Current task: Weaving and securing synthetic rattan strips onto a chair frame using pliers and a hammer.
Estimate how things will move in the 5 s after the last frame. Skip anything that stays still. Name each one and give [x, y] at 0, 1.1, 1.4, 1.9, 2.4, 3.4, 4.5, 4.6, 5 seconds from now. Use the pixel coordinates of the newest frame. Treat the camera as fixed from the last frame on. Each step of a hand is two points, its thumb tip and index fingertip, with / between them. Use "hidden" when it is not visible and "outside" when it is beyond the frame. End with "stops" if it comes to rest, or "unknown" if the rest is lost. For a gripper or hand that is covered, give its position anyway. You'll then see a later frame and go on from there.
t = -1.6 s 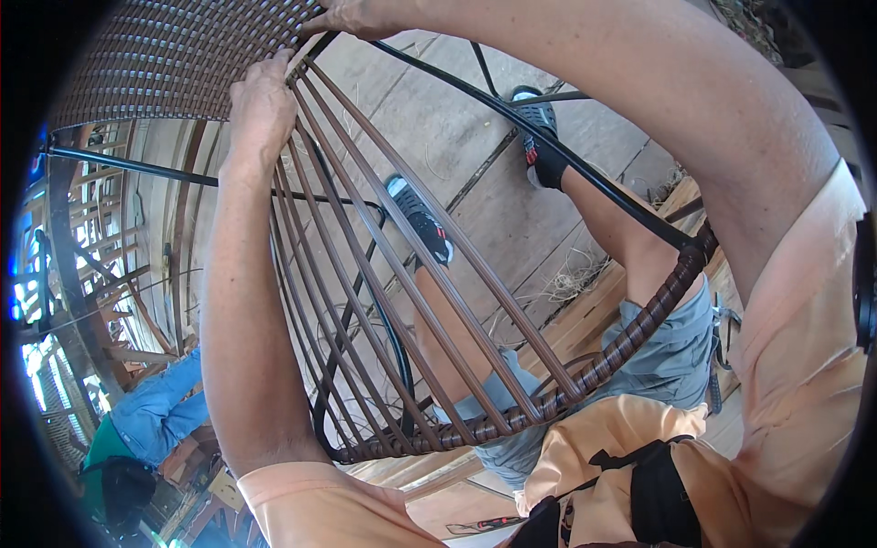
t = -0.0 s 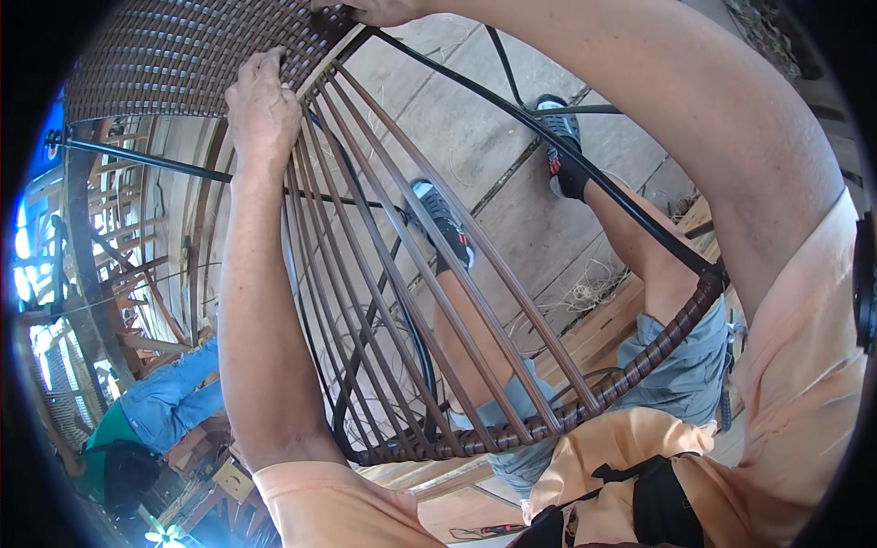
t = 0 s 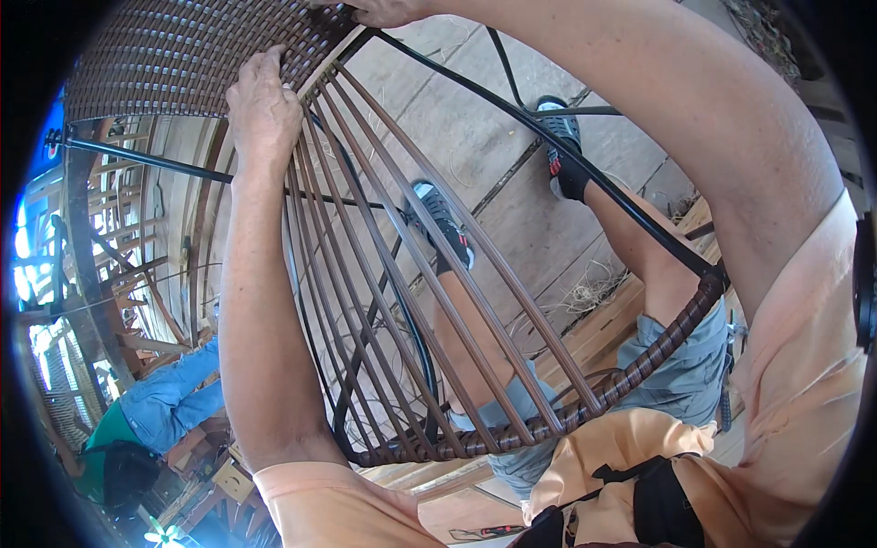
metal chair frame with brown rattan weave: [312, 93] [314, 96] [321, 92] [318, 77] [276, 168] [378, 201] [405, 249] [397, 277] [367, 395]
long brown rattan strip: hidden hidden hidden hidden [525, 459] [623, 378] [642, 422] [657, 464] outside
left hand: [277, 81]/[276, 41] [256, 71]/[250, 44] [315, 78]/[285, 96] [312, 60]/[287, 79] [326, 405]/[324, 398] [601, 422]/[593, 410] [544, 318]/[565, 315] [563, 334]/[590, 322] [621, 374]/[603, 366]
right hand: [371, 7]/outside outside outside [579, 62]/[560, 31] [695, 36]/outside [605, 322]/[599, 331] [625, 401]/[602, 397] [641, 437]/[626, 434] unknown

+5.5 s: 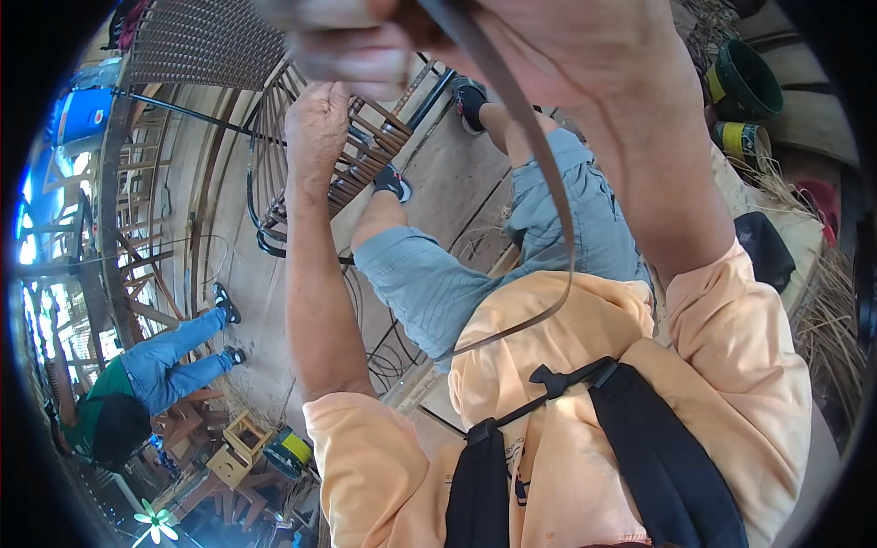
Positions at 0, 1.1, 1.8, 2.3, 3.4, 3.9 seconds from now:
metal chair frame with brown rattan weave: [284, 79] [299, 105] [315, 99] stops
long brown rattan strip: [548, 171] [458, 344] [445, 95] [433, 126] [396, 190] hidden
left hand: [354, 74]/[345, 86] [444, 169]/[463, 177] [328, 114]/[341, 123] [329, 89]/[335, 94] [377, 103]/[384, 121] [379, 110]/[351, 121]

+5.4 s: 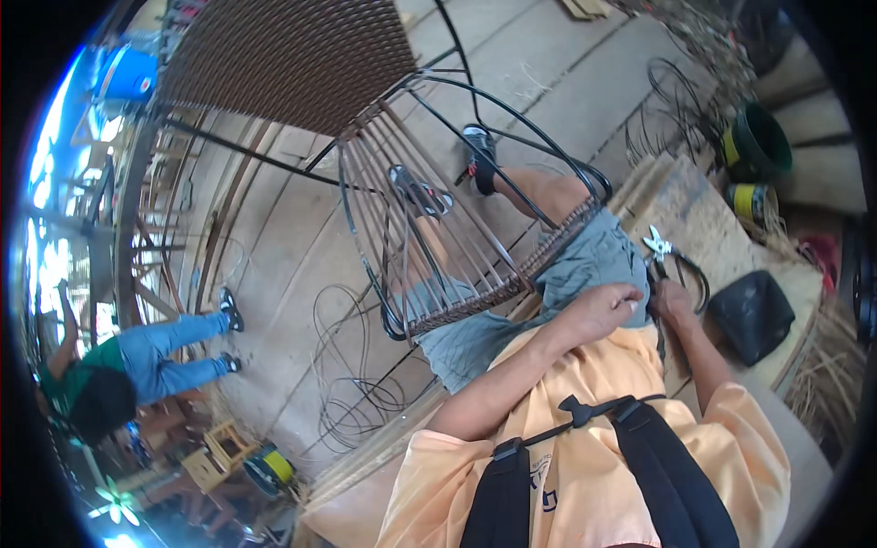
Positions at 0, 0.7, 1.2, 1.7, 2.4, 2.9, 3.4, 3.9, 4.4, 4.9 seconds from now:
dark-handled pliers: [658, 281] [659, 273] [397, 181] [386, 132] [386, 131] [387, 135] [383, 132] [384, 130] [382, 134] [380, 126]
hammer with wrapped handle: hidden [681, 342] [678, 305] [678, 299] [708, 280] [479, 160] [434, 165] [426, 174] [423, 175] [421, 162]
left hand: [632, 306]/[638, 296] [659, 297]/[656, 275] [394, 173]/[408, 175] [395, 138]/[402, 152] [393, 138]/[389, 152] [390, 142]/[385, 150] [387, 140]/[384, 149] [388, 139]/[379, 145] [387, 139]/[378, 147] [386, 132]/[380, 144]
right hand: [650, 297]/[656, 299] [667, 270]/[657, 282] [674, 313]/[682, 304] [679, 315]/[685, 304] [705, 275]/[703, 271] [489, 153]/[480, 161] [435, 142]/[432, 154] [418, 151]/[426, 169] [414, 156]/[422, 173] [418, 139]/[420, 159]

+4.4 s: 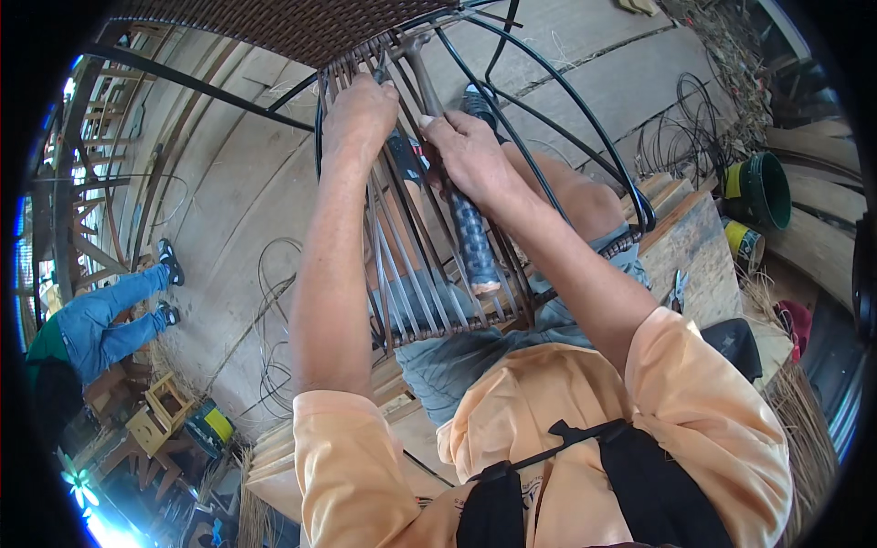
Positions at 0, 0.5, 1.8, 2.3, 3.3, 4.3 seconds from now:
dark-handled pliers: [380, 74] [377, 63] [367, 53] [369, 54] [385, 40] [392, 81]
hammer with wrapped handle: [448, 158] [450, 138] [438, 146] [462, 135] [489, 112] [493, 148]
left hand: [386, 83]/[368, 90] [385, 73]/[371, 87] [379, 62]/[370, 92] [382, 64]/[375, 94] [394, 57]/[385, 84] [404, 86]/[387, 99]
right hand: [428, 118]/[431, 142] [439, 97]/[434, 122] [418, 98]/[420, 121] [438, 99]/[440, 124] [467, 87]/[462, 112] [471, 121]/[474, 144]

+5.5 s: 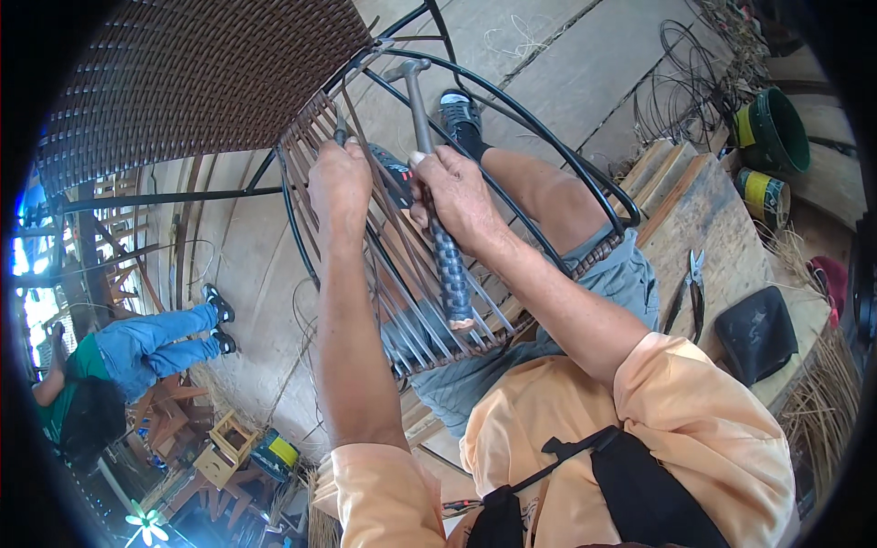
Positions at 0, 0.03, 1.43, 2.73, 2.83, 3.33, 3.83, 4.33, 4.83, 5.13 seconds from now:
dark-handled pliers: [340, 134] [341, 134] [330, 102] [324, 103] [327, 111] [328, 173] [315, 149] stops
hammer with wrapped handle: [434, 192] [434, 193] [420, 169] [418, 174] [429, 164] [417, 200] [401, 198] [391, 210] [410, 200] [410, 199]
left hand: [352, 141]/[341, 155] [352, 141]/[341, 154] [333, 113]/[331, 123] [329, 113]/[324, 127] [339, 122]/[335, 140] [336, 183]/[335, 193] [319, 157]/[320, 168] stops
right hand: [413, 158]/[420, 181] [413, 157]/[419, 180] [389, 135]/[399, 153] [386, 144]/[400, 161] [398, 138]/[412, 158] [382, 172]/[401, 190] [369, 172]/[389, 192] [363, 180]/[375, 196] [380, 174]/[393, 191] [383, 175]/[396, 190]

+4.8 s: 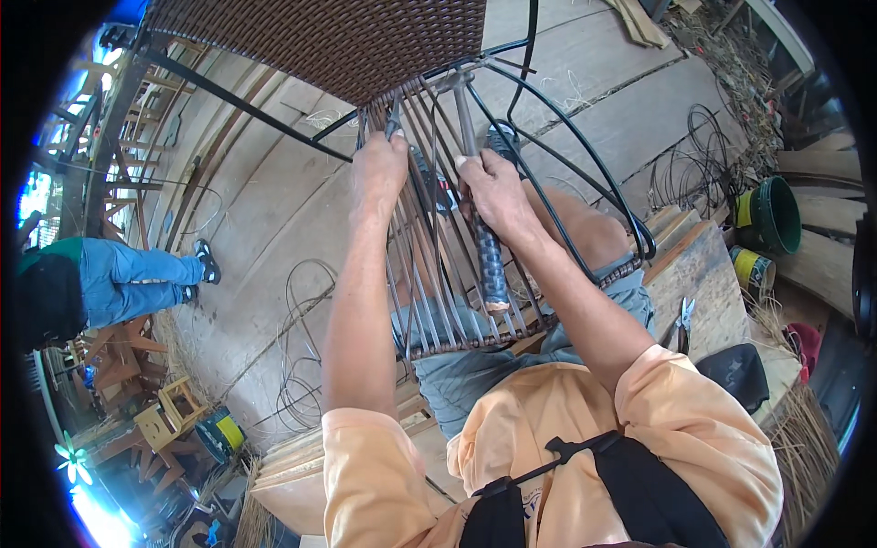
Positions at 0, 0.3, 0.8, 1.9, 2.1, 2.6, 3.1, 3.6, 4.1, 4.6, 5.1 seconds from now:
dark-handled pliers: [393, 125] [399, 123] [393, 125] [408, 117] [406, 113] [406, 111] [411, 116] [407, 117] [410, 113] [405, 91] [413, 87]
hammer with wrapped handle: [478, 189] [478, 188] [483, 187] [502, 203] [494, 194] [466, 191] [480, 180] [482, 183] [462, 192] [486, 171] [488, 151]
left hand: [398, 134]/[387, 146] [401, 132]/[390, 143] [399, 134]/[386, 144] [415, 128]/[401, 138] [412, 121]/[400, 132] [409, 118]/[398, 128] [412, 125]/[399, 134] [409, 127]/[400, 138] [411, 126]/[399, 134] [406, 102]/[400, 119] [416, 99]/[407, 118]
right hand: [462, 158]/[464, 177] [463, 160]/[467, 178] [465, 165]/[473, 177] [484, 171]/[492, 192] [475, 162]/[484, 183] [446, 155]/[452, 177] [466, 145]/[472, 168] [467, 147]/[472, 168] [450, 153]/[453, 175] [471, 134]/[474, 154] [482, 113]/[481, 131]

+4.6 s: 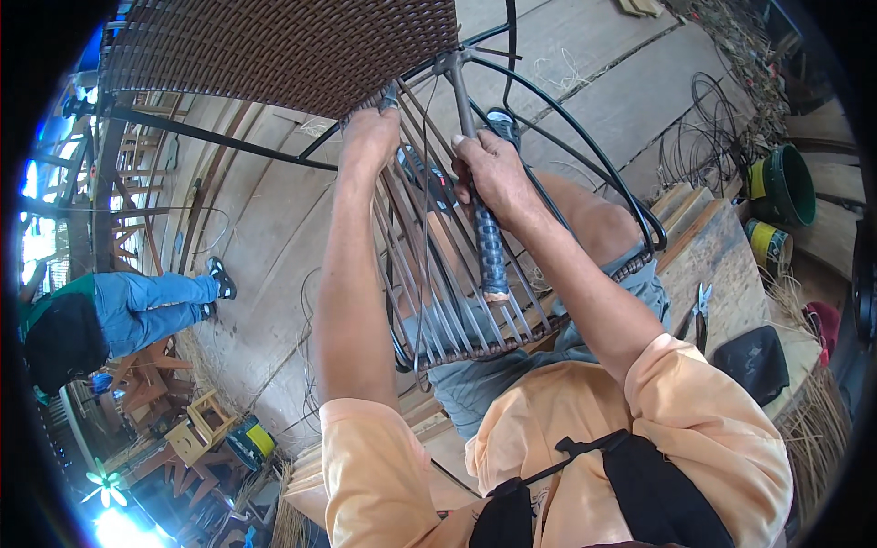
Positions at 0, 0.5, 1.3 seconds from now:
hammer with wrapped handle: [477, 175] [475, 155] [478, 175]
right hand: [457, 138]/[462, 158] [464, 115]/[466, 134] [451, 138]/[462, 160]

